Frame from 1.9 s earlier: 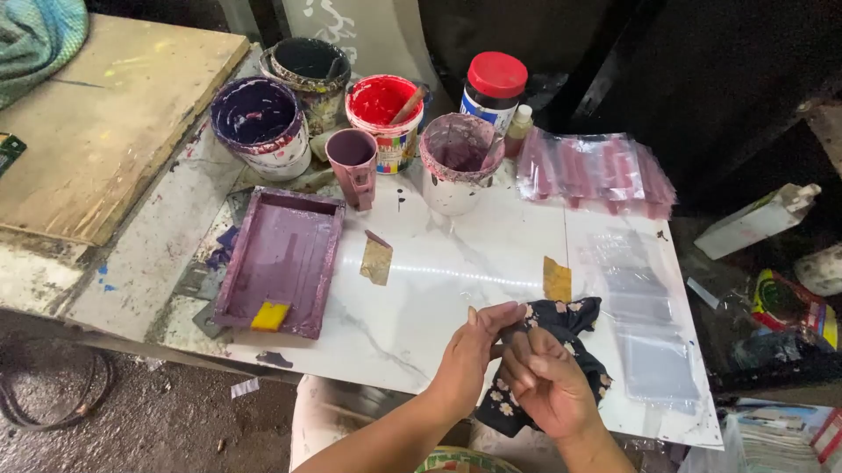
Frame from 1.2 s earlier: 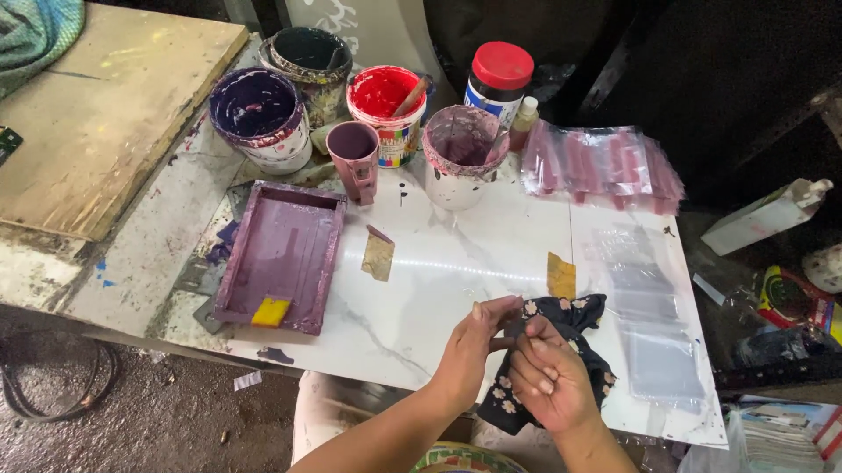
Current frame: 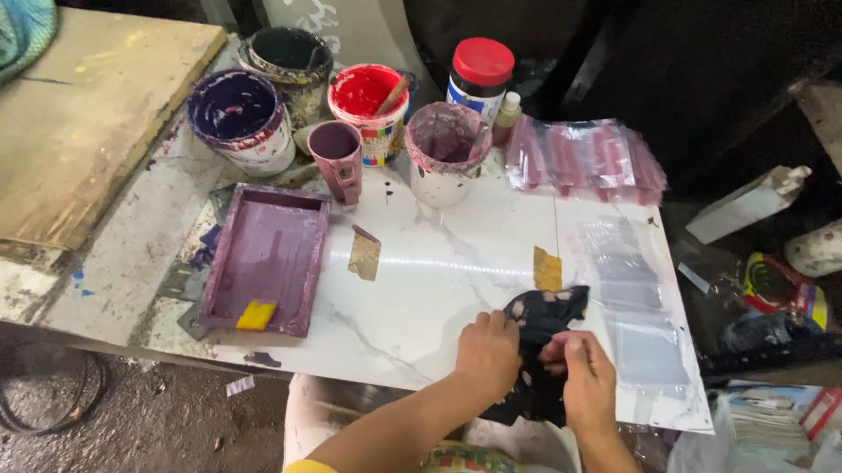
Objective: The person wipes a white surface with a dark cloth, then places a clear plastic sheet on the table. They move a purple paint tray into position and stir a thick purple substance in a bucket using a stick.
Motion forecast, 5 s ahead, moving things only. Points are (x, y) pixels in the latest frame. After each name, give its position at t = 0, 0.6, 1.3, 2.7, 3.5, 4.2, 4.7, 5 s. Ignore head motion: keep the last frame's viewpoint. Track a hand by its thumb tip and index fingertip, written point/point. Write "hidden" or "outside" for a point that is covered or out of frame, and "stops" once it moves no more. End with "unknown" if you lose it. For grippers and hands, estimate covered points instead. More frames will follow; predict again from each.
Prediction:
black floral cloth: (537, 349) (521, 353) (518, 337) (497, 315) (562, 371) (515, 328) (434, 316) (531, 338)
left hand: (512, 355)/(509, 338) (523, 354)/(517, 352) (510, 324)/(521, 324) (489, 325)/(496, 309) (566, 383)/(552, 363) (390, 316)/(381, 296) (375, 315)/(364, 285) (379, 310)/(370, 282)
right hand: (573, 338)/(554, 343) (591, 374)/(550, 309) (510, 385)/(496, 324) (565, 400)/(525, 318) (581, 366)/(567, 359) (479, 312)/(497, 280) (406, 328)/(401, 304) (493, 336)/(506, 306)

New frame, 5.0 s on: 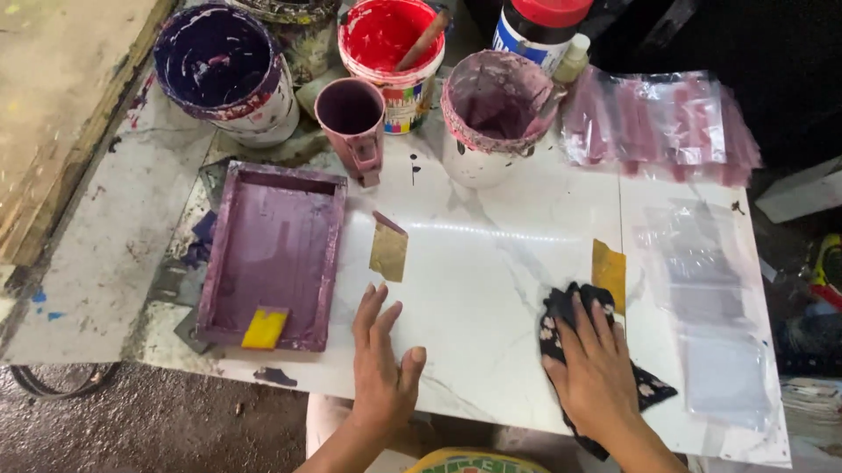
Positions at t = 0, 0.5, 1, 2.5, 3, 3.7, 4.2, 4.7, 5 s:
black floral cloth: (589, 363) (458, 308) (508, 351) (570, 238) (518, 327) (618, 415) (610, 391) (639, 432) (604, 384)
left hand: (415, 352)/(402, 307) (422, 354)/(401, 299) (489, 336)/(472, 341) (544, 246)/(528, 204) (479, 343)/(461, 289) (613, 423)/(613, 358) (592, 401)/(596, 340) (624, 453)/(640, 393) (586, 392)/(593, 332)
right hand: (543, 357)/(558, 319) (419, 325)/(415, 290) (511, 379)/(526, 325) (534, 248)/(546, 210) (474, 384)/(467, 313) (583, 464)/(611, 398) (557, 445)/(601, 377) outside/(632, 429) (587, 406)/(598, 367)

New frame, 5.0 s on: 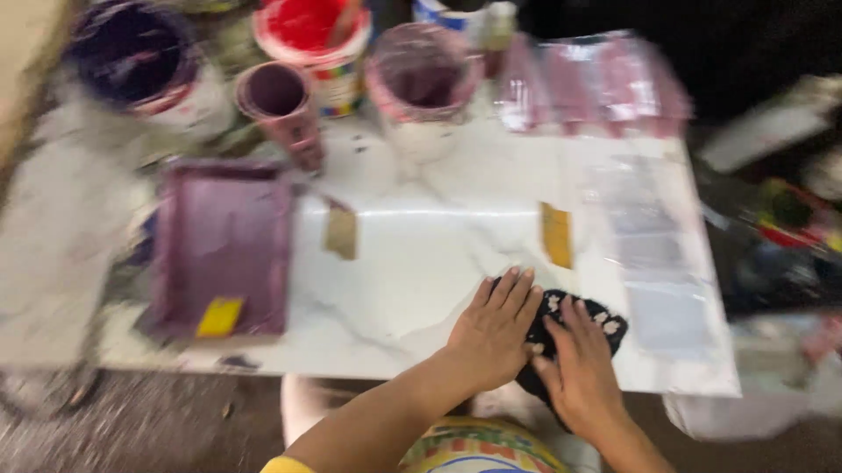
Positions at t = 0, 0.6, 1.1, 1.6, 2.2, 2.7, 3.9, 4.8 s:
black floral cloth: (553, 335) (374, 338) (410, 312) (396, 223) (361, 213) (358, 237) (486, 244) (436, 282)
left hand: (536, 345)/(539, 288) (383, 371)/(322, 325) (388, 353)/(362, 299) (394, 332)/(342, 285) (395, 331)/(343, 285) (391, 333)/(346, 286) (393, 344)/(339, 286) (447, 289)/(429, 241)
right hand: (539, 358)/(548, 321) (355, 367)/(329, 334) (405, 374)/(380, 309) (347, 228)/(353, 194) (323, 227)/(311, 201) (330, 270)/(315, 253) (436, 250)/(449, 216) (497, 345)/(493, 305)

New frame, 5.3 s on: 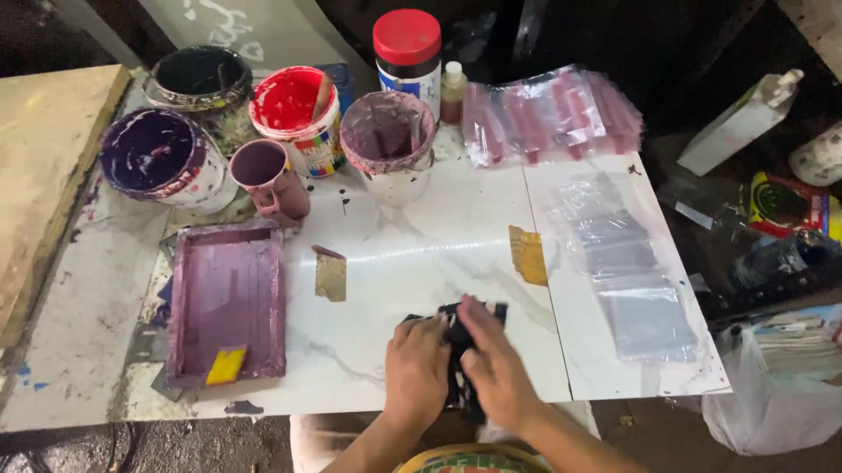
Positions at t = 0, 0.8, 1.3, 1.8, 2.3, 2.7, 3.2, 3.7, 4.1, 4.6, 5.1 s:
black floral cloth: (455, 348) (403, 314) (448, 342) (479, 318) (445, 368) (483, 321) (386, 310) (543, 365) (438, 241) (544, 357) (471, 239)
left hand: (442, 345)/(444, 321) (371, 297)/(395, 276) (405, 360)/(366, 313) (409, 366)/(363, 314) (377, 378)/(350, 318) (417, 373)/(376, 317) (358, 390)/(333, 320) (405, 355)/(370, 308) (404, 357)/(366, 305) (406, 357)/(367, 307) (400, 351)/(367, 305)
right hand: (466, 352)/(461, 308) (413, 421)/(401, 339) (473, 356)/(464, 320) (458, 338)/(444, 303) (417, 415)/(402, 359) (467, 326)/(465, 298) (344, 332)/(340, 296) (520, 377)/(520, 341) (407, 248)/(411, 217) (516, 379)/(516, 333) (439, 243)/(449, 211)

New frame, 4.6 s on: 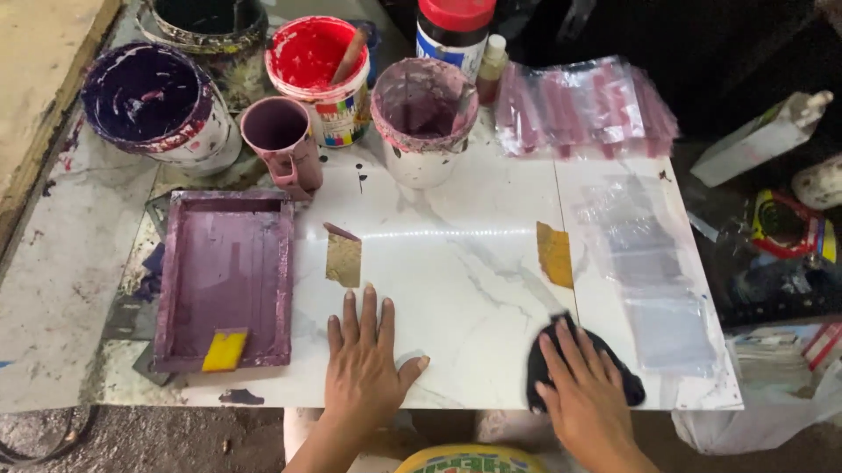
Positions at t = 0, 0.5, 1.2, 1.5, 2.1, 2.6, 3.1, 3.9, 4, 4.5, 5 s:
black floral cloth: (579, 368) (505, 235) (513, 368) (398, 380) (403, 356) (358, 236) (356, 185) (355, 167) stops
left hand: (426, 356)/(387, 300) (420, 349)/(387, 298) (360, 371)/(371, 315) (355, 433)/(362, 357) (376, 337)/(426, 328) (348, 198)/(364, 229) (369, 191)/(339, 186) (387, 207)/(369, 199) (397, 216)/(372, 207) (503, 329)/(491, 294) (502, 326)/(484, 287)
right hand: (540, 385)/(543, 338) (468, 236)/(479, 203) (470, 406)/(466, 355) (354, 433)/(344, 421) outside/(396, 362) (536, 374)/(517, 358) (526, 380)/(512, 358) (544, 378)/(530, 365) (565, 378)/(548, 375) (712, 331)/(732, 327) (716, 340)/(712, 338)

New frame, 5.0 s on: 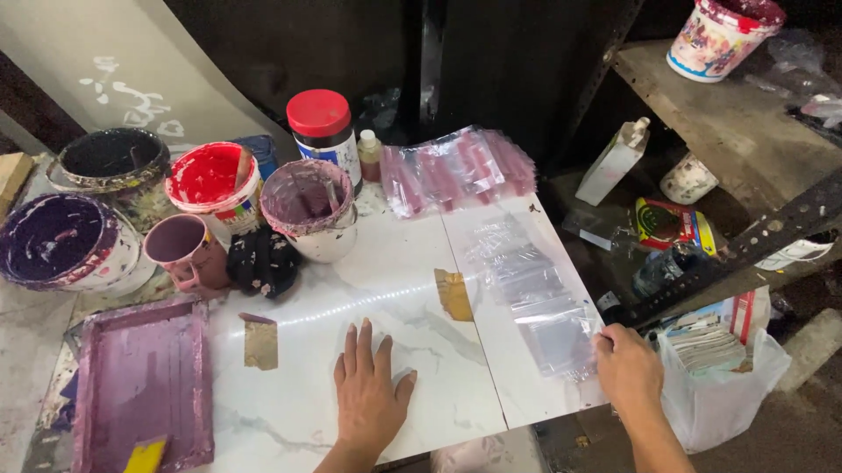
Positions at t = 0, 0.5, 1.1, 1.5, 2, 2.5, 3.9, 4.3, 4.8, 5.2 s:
clear plastic sheet: (542, 302) (555, 313) (485, 358) (446, 431) (433, 446) (410, 348) (353, 344) (351, 341) (347, 341) (353, 356)
left hand: (410, 373)/(388, 341) (407, 373)/(389, 345) (422, 344)/(484, 357) (373, 329)/(446, 332) (443, 465)/(433, 363) (321, 395)/(332, 395) (249, 391)/(264, 373) (246, 401)/(262, 378) (249, 409)/(260, 389) (306, 382)/(285, 349)
right hand: (601, 340)/(601, 339) (612, 315)/(608, 311) (524, 388)/(516, 380) (516, 456)/(517, 458) (476, 454)/(474, 460) (499, 311)/(477, 283) (451, 349)/(440, 345) (447, 355)/(435, 349) (446, 359)/(431, 353) (451, 343)/(447, 317)

